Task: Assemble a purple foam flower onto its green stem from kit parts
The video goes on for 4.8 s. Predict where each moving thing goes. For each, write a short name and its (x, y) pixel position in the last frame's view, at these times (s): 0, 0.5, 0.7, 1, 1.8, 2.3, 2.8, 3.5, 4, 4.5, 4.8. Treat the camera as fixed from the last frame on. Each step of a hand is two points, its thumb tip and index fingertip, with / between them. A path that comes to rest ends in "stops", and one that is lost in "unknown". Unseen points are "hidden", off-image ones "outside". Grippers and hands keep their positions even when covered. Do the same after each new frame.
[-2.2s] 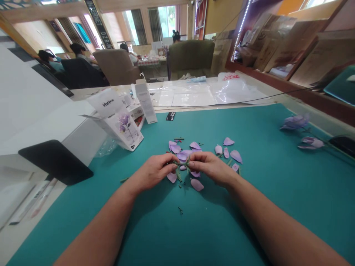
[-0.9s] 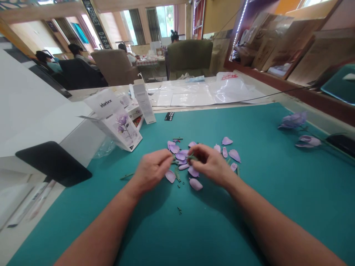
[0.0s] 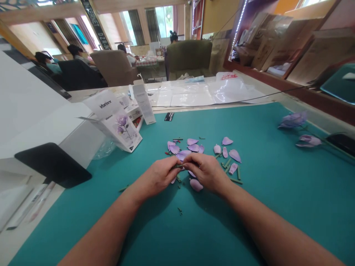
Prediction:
long green flower stem: (126, 188) (124, 190) (122, 193) (135, 178) (136, 182) (136, 177) (135, 178) (131, 179) (133, 178) (136, 179) (129, 185)
right hand: (184, 165)/(183, 169) (184, 164)/(183, 169) (184, 164)/(184, 170) (185, 164)/(184, 169) (185, 165)/(184, 170) (182, 164)/(182, 168) (186, 166)/(184, 169) (186, 179)/(186, 184) (187, 169)/(187, 170) (182, 165)/(184, 166) (181, 166)/(182, 166)

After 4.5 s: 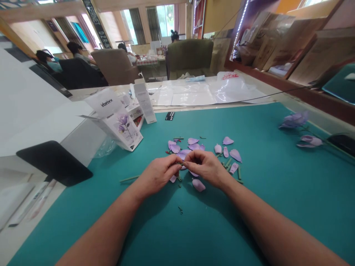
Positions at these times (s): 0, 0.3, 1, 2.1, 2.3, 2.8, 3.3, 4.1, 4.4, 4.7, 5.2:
long green flower stem: (136, 177) (130, 183) (124, 184) (139, 172) (138, 173) (135, 179) (136, 181) (162, 156) (152, 163) (149, 168) (163, 193)
tiny green connector pin: (181, 211) (181, 211) hidden (183, 159) (182, 161) (181, 163) (179, 161) (160, 178) stops
left hand: (181, 165)/(183, 170) (181, 166)/(182, 173) (177, 159)/(176, 166) (180, 163)/(182, 165) (180, 165)/(182, 165) (179, 166)/(181, 168) (180, 162)/(180, 169) (168, 152)/(165, 155) (161, 148)/(157, 154) (160, 146)/(158, 152) (163, 146)/(165, 153)
right hand: (182, 164)/(185, 165) (182, 165)/(183, 165) (186, 208)/(183, 210) (182, 161)/(185, 165) (182, 164)/(183, 165) (184, 165)/(181, 165) (184, 164)/(178, 163) (197, 150)/(191, 148) (193, 154)/(188, 153) (182, 170)/(176, 169) (157, 208)/(166, 215)

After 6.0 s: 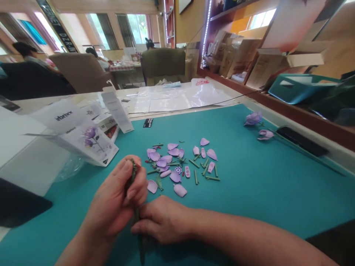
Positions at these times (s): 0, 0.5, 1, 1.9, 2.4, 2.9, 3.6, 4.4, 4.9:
long green flower stem: (137, 211) (122, 166) (124, 164) (72, 222) (73, 222) (77, 220) (103, 216) (94, 217) (97, 219)
tiny green connector pin: (138, 192) (138, 192) (137, 185) (133, 165) (133, 165) (134, 166) (92, 171) (68, 179) hidden
left hand: (134, 159)/(140, 168) (124, 156)/(127, 161) (129, 162)/(132, 165) (136, 168)/(138, 172) (136, 168)/(138, 172) (136, 168)/(139, 172) (107, 171)/(118, 170) (93, 174)/(112, 173) (109, 171)/(112, 170)
right hand: (135, 230)/(140, 237) (160, 175)/(156, 179) (141, 185)/(139, 187) (136, 161)/(140, 158) (138, 163)/(140, 159) (136, 165)/(138, 163) (105, 155)/(102, 156) (88, 162)/(86, 165) (95, 159)/(91, 163)

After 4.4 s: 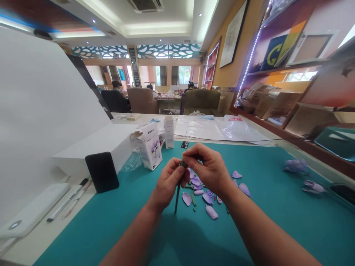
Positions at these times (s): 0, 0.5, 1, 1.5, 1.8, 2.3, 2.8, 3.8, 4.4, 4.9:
long green flower stem: (178, 190) (178, 192) (178, 192) (177, 195) (177, 196) (174, 201) (191, 167) (161, 187) (160, 187) (162, 192)
tiny green connector pin: (183, 163) hidden hidden hidden (183, 160) (187, 164) (196, 165) hidden hidden hidden
left hand: (184, 165)/(185, 169) (190, 166)/(187, 167) (186, 163)/(185, 168) (185, 164)/(185, 166) (184, 166)/(187, 166) (189, 168)/(191, 169) (195, 168)/(194, 177) (193, 192)/(188, 196) (192, 186)/(191, 188) (196, 189)/(197, 189)
right hand: (185, 158)/(184, 159) (187, 157)/(184, 159) (184, 158)/(183, 160) (184, 158)/(182, 161) (183, 155)/(182, 154) (186, 157)/(189, 156) (198, 161)/(200, 160) (200, 191)/(202, 199) (203, 183)/(204, 192) (200, 186)/(201, 195)

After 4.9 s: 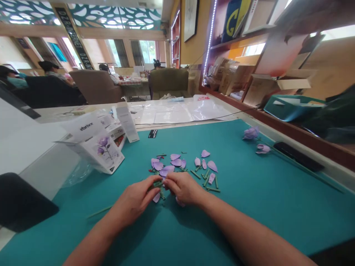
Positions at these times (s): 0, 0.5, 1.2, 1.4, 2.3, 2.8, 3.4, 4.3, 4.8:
small green branch connector: hidden hidden (186, 170) (183, 171) (173, 173) (160, 178) (159, 181) (159, 182) hidden
left hand: (158, 187)/(162, 185) (158, 186)/(160, 191) (158, 184)/(155, 195) (159, 185)/(155, 195) (157, 184)/(159, 189) stops
right hand: (163, 183)/(166, 191) (195, 154)/(195, 161) (186, 164)/(184, 167) (180, 170)/(179, 174) (176, 173)/(173, 174) (161, 176)/(166, 175) (164, 179)/(162, 183) (162, 182)/(159, 185) (166, 177)/(165, 179)

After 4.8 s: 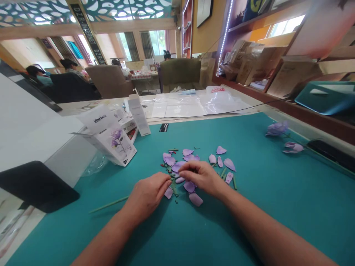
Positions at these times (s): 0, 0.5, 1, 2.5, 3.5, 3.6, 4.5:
left hand: (170, 181)/(172, 185) (166, 178)/(169, 178) (166, 177)/(168, 179) (170, 181)/(171, 185) (170, 181)/(173, 182) stops
right hand: (180, 173)/(179, 176) (192, 161)/(189, 163) (203, 166)/(198, 158) (184, 184)/(178, 172) (182, 186)/(174, 173) (182, 187)/(173, 172) (178, 190)/(169, 174)

